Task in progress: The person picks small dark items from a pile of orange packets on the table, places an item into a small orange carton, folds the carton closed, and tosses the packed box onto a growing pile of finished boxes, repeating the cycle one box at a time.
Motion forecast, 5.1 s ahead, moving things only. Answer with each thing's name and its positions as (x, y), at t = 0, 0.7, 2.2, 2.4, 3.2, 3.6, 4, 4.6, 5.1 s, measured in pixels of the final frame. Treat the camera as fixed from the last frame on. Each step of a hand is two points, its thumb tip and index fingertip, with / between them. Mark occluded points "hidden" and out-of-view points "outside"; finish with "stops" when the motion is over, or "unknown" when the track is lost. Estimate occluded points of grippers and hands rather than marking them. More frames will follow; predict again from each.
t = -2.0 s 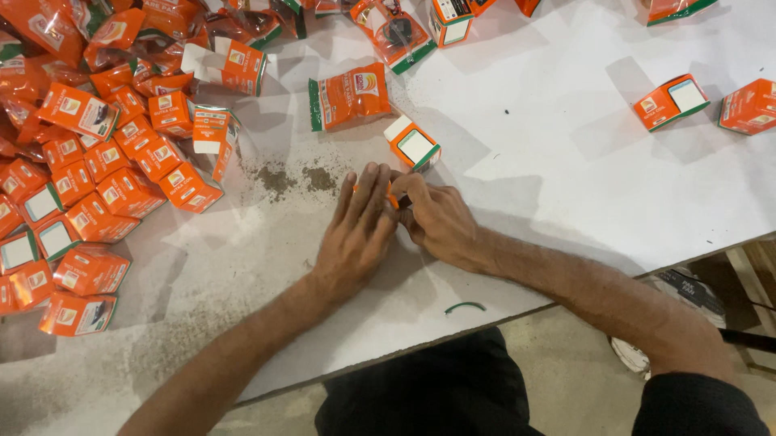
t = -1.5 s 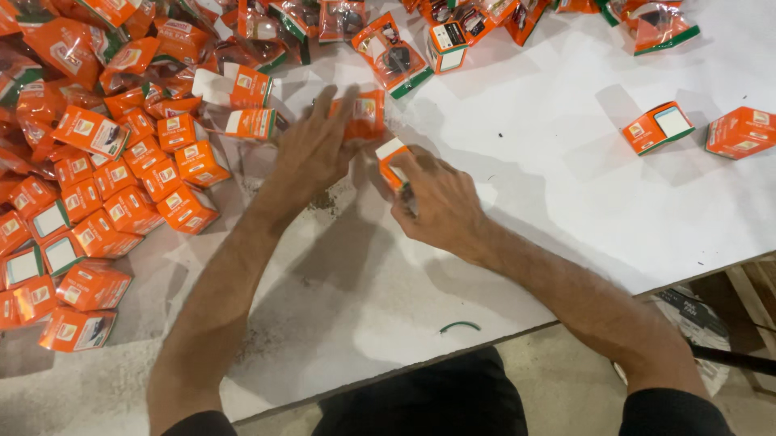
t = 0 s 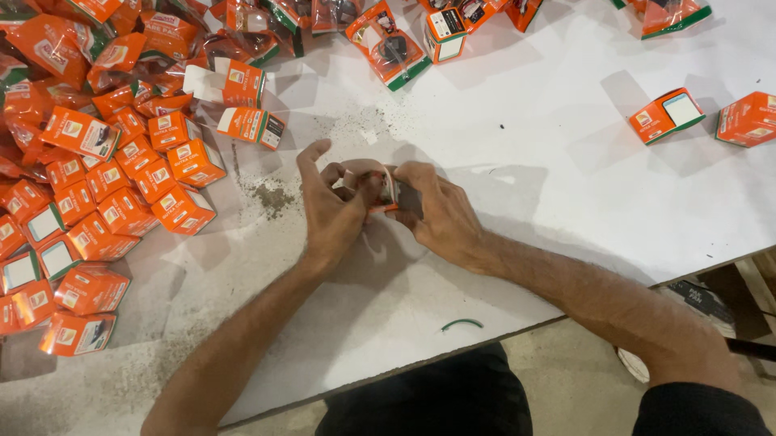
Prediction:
small orange carton: (390, 191) (389, 192) (210, 198) stops
small orange carton: hidden hidden (421, 138) (411, 160) (398, 199) (384, 195) (376, 189) (385, 193) (393, 194)
orange plastic packet: (388, 45) (388, 45) (388, 45) (399, 64) (388, 206) (383, 188) hidden hidden hidden
left hand: (375, 184)/(347, 156) (373, 185)/(379, 164) (370, 78)/(400, 28) (377, 80)/(401, 47) (377, 216)/(380, 196) (377, 193)/(355, 160) (372, 200)/(379, 175) (378, 201)/(385, 172) (382, 214)/(378, 204)
right hand: (388, 213)/(400, 169) (391, 210)/(396, 186) (422, 157)/(434, 102) (408, 182)/(409, 145) (386, 230)/(377, 180) (385, 224)/(387, 159) (393, 219)/(378, 181) (386, 216)/(396, 180) (389, 214)/(405, 175)

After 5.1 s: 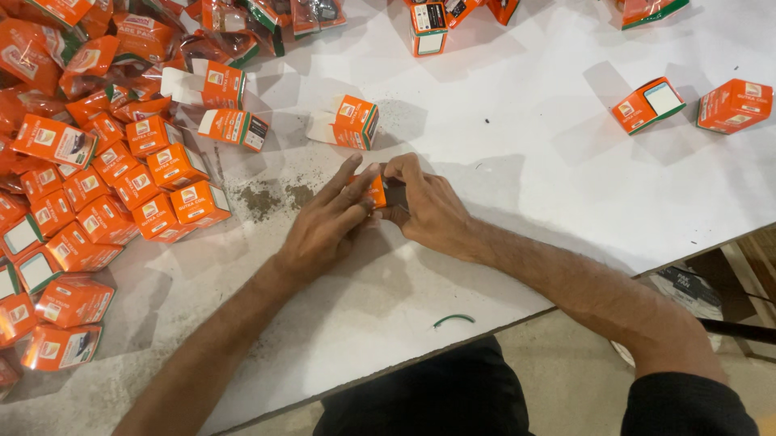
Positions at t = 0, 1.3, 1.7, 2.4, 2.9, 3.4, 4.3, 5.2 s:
small orange carton: (381, 191) (211, 160) stops
small orange carton: (352, 122) (381, 185) (385, 190) (374, 188) (366, 189) (373, 193) (219, 195) (219, 195)
orange plastic packet: (315, 13) (313, 125) (371, 183) (371, 187) hidden hidden hidden hidden
orange plastic packet: hidden hidden hidden (281, 6) (281, 6) (281, 6) (281, 6) (296, 20)
left hand: (371, 212)/(366, 202) (325, 141)/(301, 124) (372, 204)/(373, 186) (369, 185)/(346, 149) (361, 182)/(369, 164) (362, 184)/(368, 163) (257, 197)/(255, 169) (318, 59)/outside
right hand: (378, 212)/(392, 172) (377, 220)/(378, 170) (380, 218)/(375, 176) (370, 224)/(376, 164) (385, 213)/(366, 170) (377, 209)/(385, 193) (367, 214)/(375, 147) (385, 178)/(399, 127)

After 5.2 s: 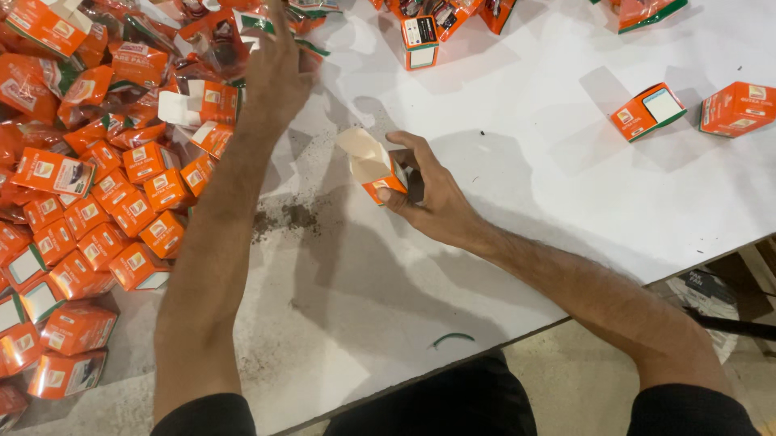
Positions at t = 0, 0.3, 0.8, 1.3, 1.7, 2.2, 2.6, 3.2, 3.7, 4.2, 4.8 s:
small orange carton: (383, 174) (382, 193) (379, 201) (369, 197) (365, 193) (374, 200) (380, 197) (255, 126) (212, 129) stops
small orange carton: (211, 103) (211, 103) (211, 103) (211, 103) (211, 103) (211, 103) (211, 103) (211, 103) (391, 151) (373, 184) (368, 198)
orange plastic packet: (289, 36) (333, 138) (368, 202) (365, 197) hidden hidden hidden hidden hidden hidden hidden
orange plastic packet: hidden (270, 23) (270, 23) (270, 23) (270, 23) (270, 23) (270, 23) (270, 23) (270, 23) (307, 35) (344, 221)
left hand: (313, 72)/outside (327, 147)/(331, 117) (369, 217)/(371, 195) (370, 190)/(361, 171) (342, 199)/(359, 187) (364, 202)/(368, 179) (370, 212)/(366, 203) (261, 132)/(184, 102) (402, 208)/(394, 132) (321, 62)/(302, 19) (345, 229)/(341, 228)
right hand: (382, 192)/(394, 139) (379, 222)/(379, 178) (381, 222)/(372, 183) (376, 227)/(373, 173) (383, 214)/(370, 178) (380, 218)/(390, 189) (382, 216)/(397, 182) (367, 216)/(378, 149) (415, 147)/(378, 147) (382, 213)/(378, 146) (382, 220)/(374, 176)

